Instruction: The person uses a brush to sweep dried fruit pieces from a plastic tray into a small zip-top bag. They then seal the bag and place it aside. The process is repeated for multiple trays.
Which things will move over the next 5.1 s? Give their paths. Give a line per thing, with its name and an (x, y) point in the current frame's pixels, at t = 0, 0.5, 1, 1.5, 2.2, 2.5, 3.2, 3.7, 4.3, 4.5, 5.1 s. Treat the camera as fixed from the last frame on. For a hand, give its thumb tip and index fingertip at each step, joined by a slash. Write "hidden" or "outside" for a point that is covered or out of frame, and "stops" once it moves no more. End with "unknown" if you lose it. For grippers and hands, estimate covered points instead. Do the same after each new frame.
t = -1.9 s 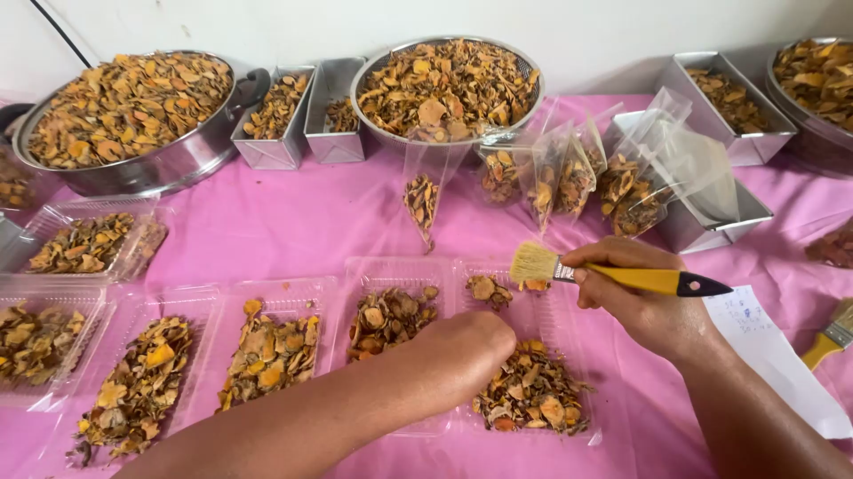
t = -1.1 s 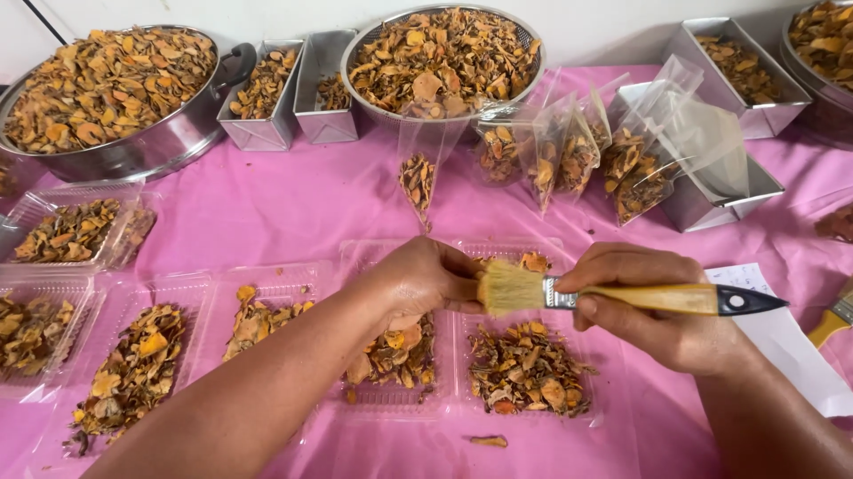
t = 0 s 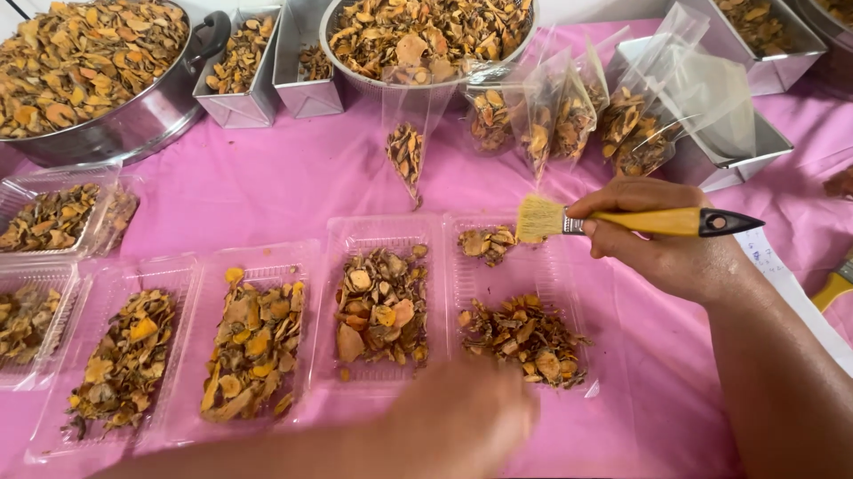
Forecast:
yellow-handled paintbrush: (638, 221) (626, 233) (617, 239) (625, 242) (636, 226) (638, 220) (633, 222) (623, 230) (627, 271) (639, 256) (645, 253)
thin dried fruit sliver: hidden hidden (479, 394) (484, 415) hidden hidden hidden hidden hidden hidden hidden
left hand: (501, 423)/(503, 423) (475, 427)/(485, 435) (471, 413)/(471, 413) (478, 426)/(461, 427) (459, 238)/(466, 238) (501, 322)/(506, 329) (495, 299)/(513, 303) (496, 344)/(502, 340) (496, 306)/(503, 282) (493, 305)/(498, 282) (486, 277)/(484, 258)
right hand: (588, 224)/(571, 215) (577, 237)/(562, 227) (572, 242)/(557, 234) (576, 245)/(560, 232) (585, 234)/(569, 214) (588, 227)/(573, 210) (582, 227)/(567, 212) (574, 233)/(560, 219) (573, 291)/(556, 290) (587, 276)/(563, 266) (587, 276)/(569, 270)

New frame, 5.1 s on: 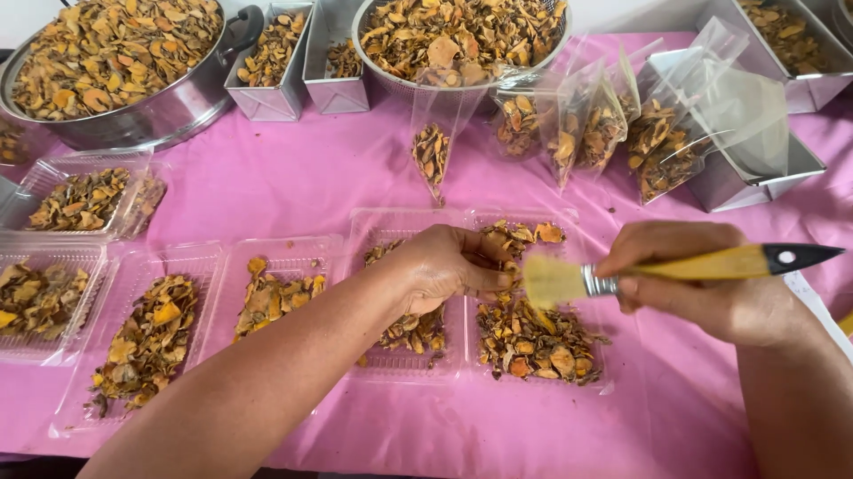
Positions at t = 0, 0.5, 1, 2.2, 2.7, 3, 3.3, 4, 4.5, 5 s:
yellow-handled paintbrush: (680, 269) (664, 232) (648, 240) (694, 282) (648, 298) (640, 299) (639, 294) (690, 232) (675, 236) (670, 239)
pinch of dried fruit pieces: (509, 274) (511, 225) hidden hidden hidden hidden hidden hidden hidden hidden
left hand: (508, 283)/(506, 264) (513, 189)/(553, 208) (518, 277)/(511, 289) (543, 329)/(534, 310) (512, 299)/(512, 284) (505, 303)/(513, 284) (504, 297)/(513, 279) (496, 238)/(509, 243) (543, 367)/(545, 385) (561, 352)/(579, 353)
right hand: (618, 289)/(599, 281) (615, 240)/(600, 229) (604, 247)/(587, 234) (638, 304)/(609, 274) (599, 319)/(579, 315) (587, 315)/(569, 318) (588, 312)/(567, 311) (641, 241)/(619, 229) (626, 256)/(605, 233) (621, 257)/(601, 233)

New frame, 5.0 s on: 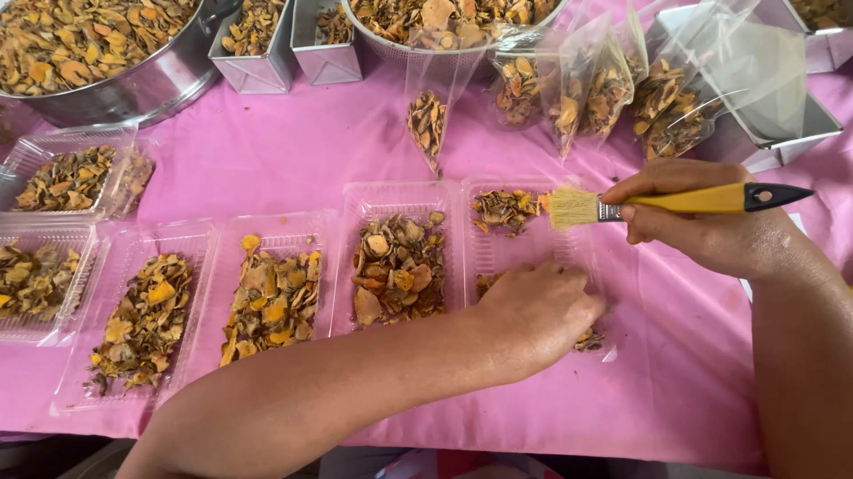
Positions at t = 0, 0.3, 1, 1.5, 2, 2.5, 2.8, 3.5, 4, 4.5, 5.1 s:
yellow-handled paintbrush: (678, 202) (678, 205) (710, 205) (679, 246) (711, 192) (717, 192) (711, 207) (654, 227) (654, 228) (687, 248) (703, 213)
pinch of dried fruit pieces: hidden hidden (541, 264) (516, 244) (529, 201) hidden hidden hidden hidden hidden hidden
pinch of dried fruit pieces: hidden hidden hidden hidden hidden hidden hidden hidden hidden (509, 252) (507, 231)
left hand: (564, 322)/(581, 322) (534, 308)/(542, 315) (545, 276)/(553, 257) (514, 250)/(523, 230) (535, 186)/(540, 198) (520, 260)/(521, 274) (502, 302)/(499, 307) (493, 296)/(507, 310) (521, 324)/(529, 295) (515, 278)/(531, 248) (505, 233)/(506, 217)
right hand: (627, 223)/(606, 199) (625, 225)/(606, 202) (649, 209)/(628, 188) (621, 269)/(595, 261) (654, 201)/(632, 186) (655, 200)/(634, 183) (646, 218)/(626, 210) (609, 234)/(586, 224) (608, 236)/(584, 225) (629, 266)/(600, 244) (635, 228)/(615, 207)

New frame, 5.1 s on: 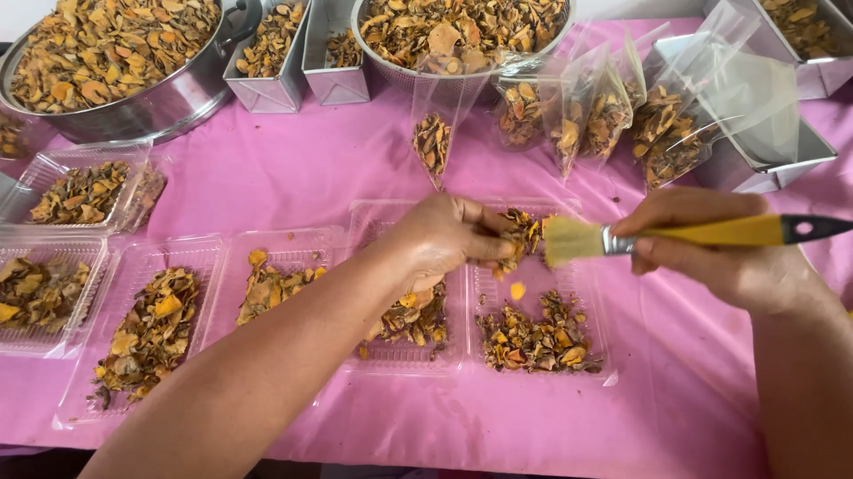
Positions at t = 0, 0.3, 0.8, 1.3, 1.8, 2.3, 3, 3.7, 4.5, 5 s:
yellow-handled paintbrush: (702, 234) (695, 219) (661, 240) (654, 240) (655, 243) (699, 231) (699, 217) (686, 219) (646, 253) (641, 256)
pinch of dried fruit pieces: (510, 249) (517, 229) hidden hidden hidden hidden hidden hidden hidden hidden
pinch of dried fruit pieces: hidden hidden hidden hidden hidden (521, 270) (517, 213) hidden hidden hidden
left hand: (509, 251)/(510, 236) (514, 191)/(558, 197) (532, 327)/(532, 330) (530, 342)/(533, 354) (520, 357)/(517, 363) (524, 276)/(533, 260) (519, 224)/(519, 204) (512, 291)/(511, 296) (517, 348)/(519, 364) (517, 365)/(521, 377)
right hand: (636, 248)/(616, 227) (638, 223)/(620, 207) (619, 254)/(594, 242) (613, 251)/(589, 242) (611, 255)/(588, 244) (642, 230)/(620, 210) (641, 217)/(620, 200) (634, 222)/(615, 204) (609, 268)/(583, 259) (603, 269)/(581, 261)

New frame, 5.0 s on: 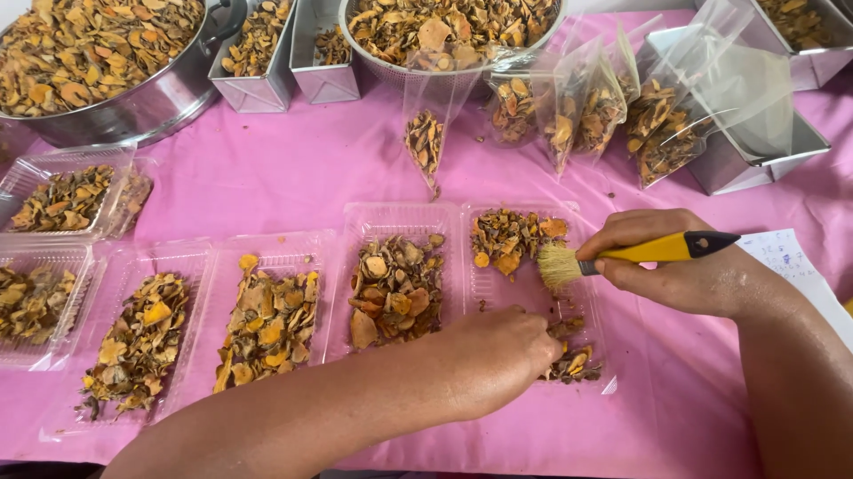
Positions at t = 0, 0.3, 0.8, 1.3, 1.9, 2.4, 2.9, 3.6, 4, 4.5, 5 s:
yellow-handled paintbrush: (638, 253) (637, 255) (636, 255) (635, 256) (654, 261) (635, 272) (614, 297) (626, 293) (611, 286) (602, 288) (602, 287)
pinch of dried fruit pieces: hidden hidden hidden hidden (502, 266) (490, 241) (526, 208) hidden hidden hidden hidden
left hand: (515, 364)/(520, 376) (519, 355)/(527, 367) (502, 359)/(512, 367) (491, 366)/(501, 377) (504, 276)/(515, 255) (481, 248)/(494, 225) (536, 218)/(538, 202) (434, 249)/(504, 226) (490, 262)/(480, 290) (530, 377)/(558, 365) (525, 359)/(549, 350)
right hand: (601, 266)/(579, 259) (599, 268)/(575, 258) (598, 269)/(576, 260) (594, 267)/(572, 258) (608, 276)/(580, 262) (584, 289)/(562, 278) (569, 309)/(547, 305) (584, 298)/(559, 304) (577, 288)/(548, 286) (565, 296)/(546, 287) (566, 296)/(547, 284)

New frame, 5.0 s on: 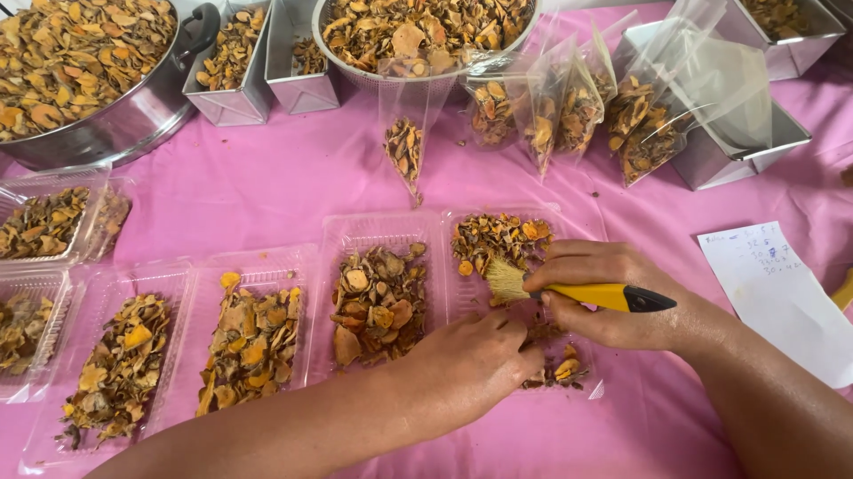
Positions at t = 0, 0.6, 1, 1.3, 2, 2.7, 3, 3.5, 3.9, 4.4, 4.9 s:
yellow-handled paintbrush: (580, 291) (608, 287) (615, 314) (633, 297) (594, 329) (587, 333) (585, 335) (625, 324) (687, 264) (657, 272) (641, 274)
pinch of dried fruit pieces: hidden hidden (470, 279) (473, 264) (502, 209) hidden hidden hidden hidden hidden hidden
left hand: (510, 365)/(534, 355) (500, 362)/(536, 358) (476, 302)/(493, 271) (466, 263)/(478, 244) (506, 219)/(511, 207) (486, 238)/(492, 235) (483, 245)/(495, 241) (470, 246)/(503, 226) (492, 368)/(554, 348) (523, 355)/(564, 326) (525, 379)/(545, 388)
right hand: (544, 301)/(526, 290) (559, 286)/(537, 278) (557, 304)/(538, 293) (573, 282)/(554, 275) (558, 316)/(528, 328) (544, 331)/(522, 336) (542, 333)/(522, 335) (571, 322)/(543, 328) (618, 274)/(603, 260) (591, 266)/(568, 263) (579, 270)/(561, 264)

